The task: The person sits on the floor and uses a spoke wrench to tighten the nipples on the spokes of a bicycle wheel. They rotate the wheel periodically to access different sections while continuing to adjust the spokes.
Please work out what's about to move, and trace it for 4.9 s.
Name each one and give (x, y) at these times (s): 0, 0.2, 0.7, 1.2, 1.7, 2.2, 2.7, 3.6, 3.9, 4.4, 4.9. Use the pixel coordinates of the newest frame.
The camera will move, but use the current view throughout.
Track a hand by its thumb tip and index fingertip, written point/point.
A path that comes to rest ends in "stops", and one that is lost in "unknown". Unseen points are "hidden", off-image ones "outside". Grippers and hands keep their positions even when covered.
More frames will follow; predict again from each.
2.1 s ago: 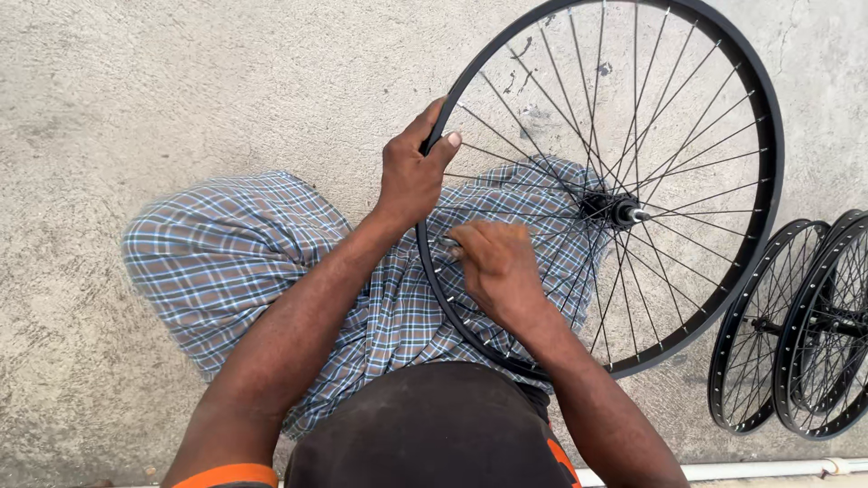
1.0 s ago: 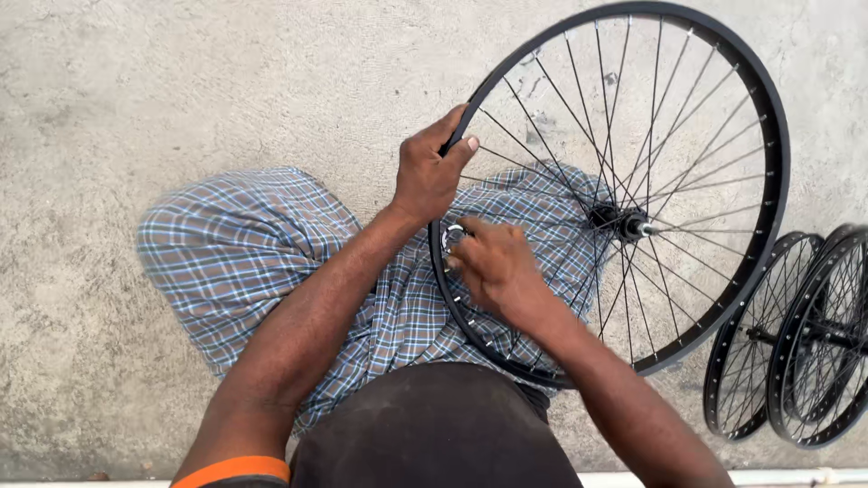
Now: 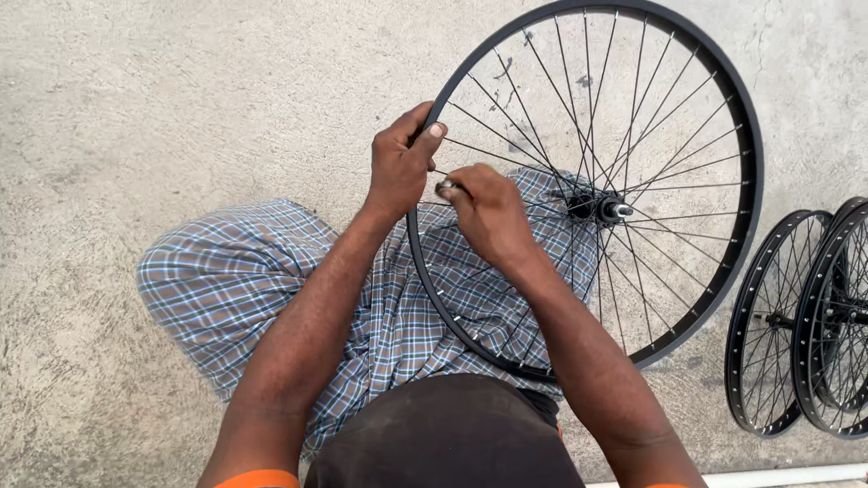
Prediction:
round metal spoke wrench: (446, 190) (434, 207) (426, 211) (430, 213) (430, 202) (445, 174) (440, 205) (430, 215) (435, 216) (429, 225) (438, 208)
left hand: (441, 121)/(443, 100) (442, 130)/(434, 97) (434, 132)/(433, 105) (435, 134)/(434, 108) (436, 123)/(439, 99) (432, 120)/(433, 102) (435, 129)/(434, 103) (433, 135)/(434, 109) (438, 134)/(438, 107) (433, 138)/(434, 113) (444, 136)/(437, 100)
right hand: (448, 191)/(449, 183) (445, 217)/(442, 207) (431, 215)/(429, 202) (438, 219)/(438, 210) (421, 210)/(428, 187) (447, 184)/(449, 175) (427, 228)/(429, 219) (440, 218)/(441, 207) (432, 236)/(434, 205) (429, 235)/(434, 233) (449, 213)/(444, 200)

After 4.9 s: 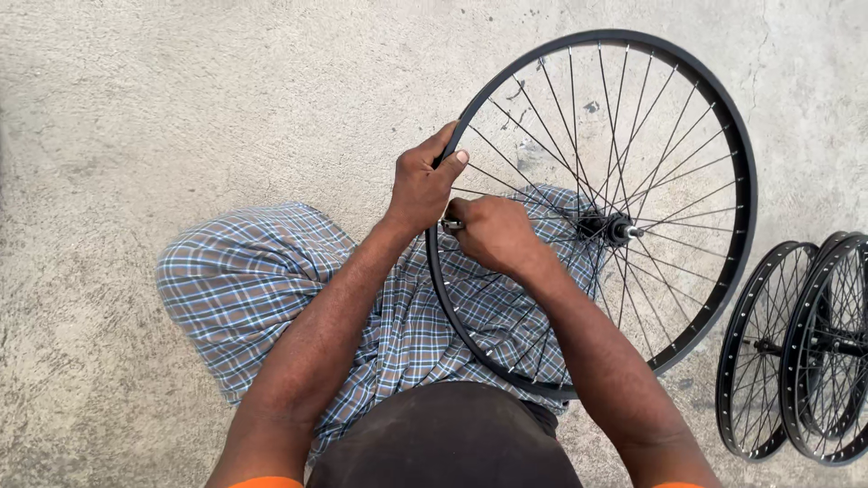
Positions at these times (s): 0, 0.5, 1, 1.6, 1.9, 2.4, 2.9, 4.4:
round metal spoke wrench: (453, 222) (468, 193) (449, 214) (451, 211) (466, 246) (451, 245) (458, 248) (453, 235)
right hand: (464, 228)/(459, 215) (461, 213)/(465, 203) (449, 212)/(452, 218) (453, 225)/(456, 214) (468, 248)/(466, 239) (447, 251)/(456, 236) (450, 254)/(453, 230) (453, 252)/(457, 241)

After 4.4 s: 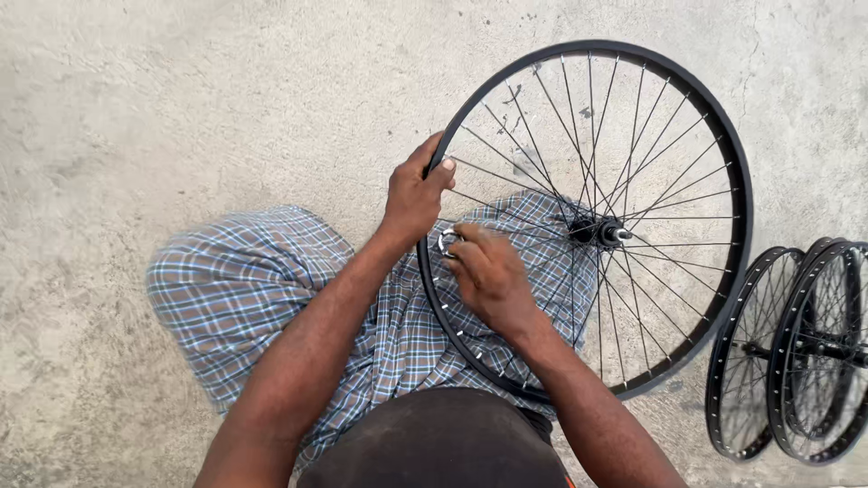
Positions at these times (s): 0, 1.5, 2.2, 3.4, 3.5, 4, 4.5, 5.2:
black spoked bicycle wheel: (585, 222) (589, 215) (594, 214) (592, 220) (591, 220) (589, 220) (585, 216) (557, 217)
round metal spoke wrench: (450, 243) (440, 251) (449, 247) (448, 245) (447, 246) (443, 248) (469, 238) hidden
left hand: (453, 158)/(450, 130) (457, 161)/(454, 130) (457, 159)/(455, 128) (458, 160)/(454, 129) (458, 159)/(455, 128) (459, 163)/(454, 132) (478, 156)/(483, 126) (520, 175)/(540, 132)
right hand: (450, 259)/(455, 249) (444, 264)/(445, 240) (445, 269)/(449, 240) (451, 267)/(453, 255) (448, 262)/(451, 242) (444, 259)/(441, 245) (461, 249)/(467, 215) (501, 259)/(517, 226)

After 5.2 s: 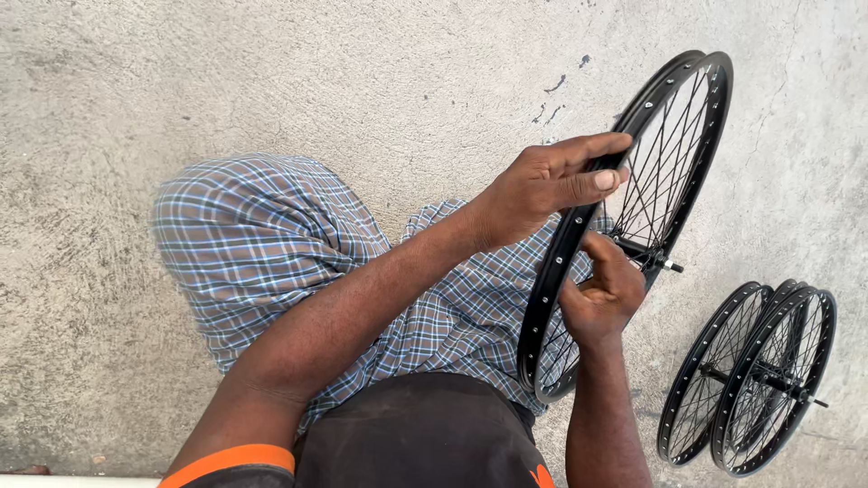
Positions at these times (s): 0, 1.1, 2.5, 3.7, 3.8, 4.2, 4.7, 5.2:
black spoked bicycle wheel: (625, 228) (634, 230) (658, 236) (662, 234) (651, 232) (638, 226) stops
round metal spoke wrench: hidden (507, 202) (536, 232) (533, 233) (522, 230) (510, 240) (493, 246) (497, 196)
left hand: (610, 179)/(625, 136) (524, 140)/(522, 107) (407, 186)/(403, 184) (499, 125)/(485, 124) (506, 128)/(491, 132) (526, 155)/(521, 103) (511, 166)/(510, 115) (526, 121)/(527, 102)
right hand: (549, 259)/(573, 228) (513, 207)/(517, 195) (525, 220)/(532, 210) (515, 230)/(535, 224) (508, 238)/(525, 232) (510, 243)/(507, 232) (489, 250)/(493, 232) (489, 208)/(507, 186)

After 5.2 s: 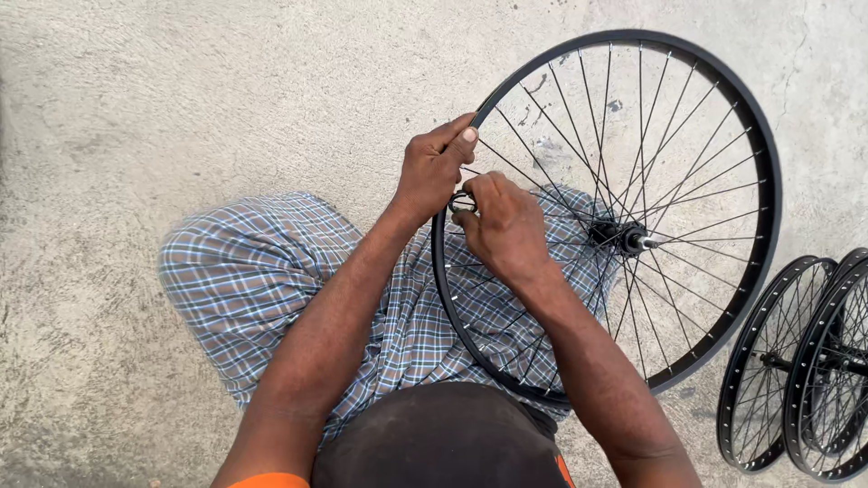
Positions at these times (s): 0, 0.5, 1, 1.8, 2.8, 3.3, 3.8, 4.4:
round metal spoke wrench: (462, 203) (500, 210) (463, 237) (451, 247) (477, 248) (478, 251) (460, 250) (457, 255)
left hand: (478, 127)/(482, 109) (481, 145)/(478, 118) (479, 160)/(470, 120) (478, 169)/(469, 127) (477, 162)/(470, 121) (477, 160)/(469, 127) (481, 163)/(474, 129) (475, 167)/(468, 131)
right hand: (457, 217)/(470, 192) (495, 224)/(506, 217) (468, 240)/(467, 230) (466, 256)/(465, 240) (463, 272)/(468, 237) (485, 257)/(483, 247) (457, 268)/(475, 259) (456, 270)/(466, 265)

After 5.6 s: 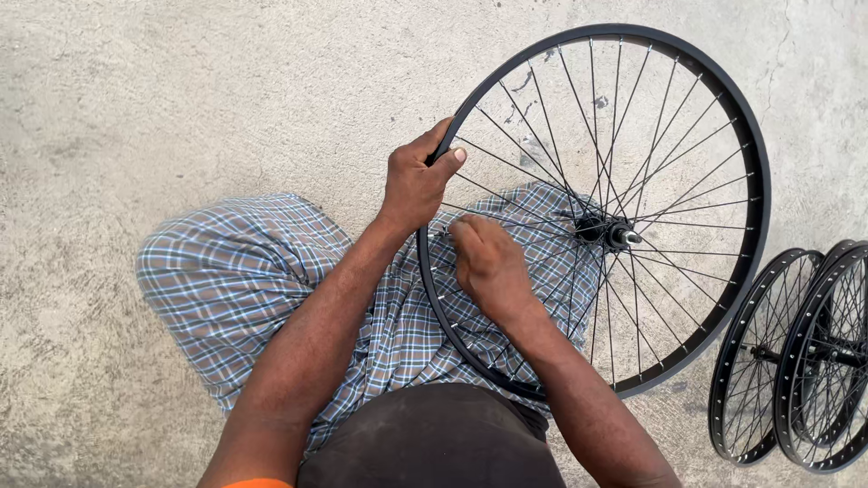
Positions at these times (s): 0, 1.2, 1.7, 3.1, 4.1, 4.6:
round metal spoke wrench: (453, 228) (447, 241) (441, 238) (466, 193) (444, 227) (452, 210)
right hand: (459, 238)/(451, 227) (439, 262)/(442, 230) (439, 265)/(455, 257) (473, 205)/(476, 197) (448, 251)/(457, 241) (450, 233)/(456, 204)

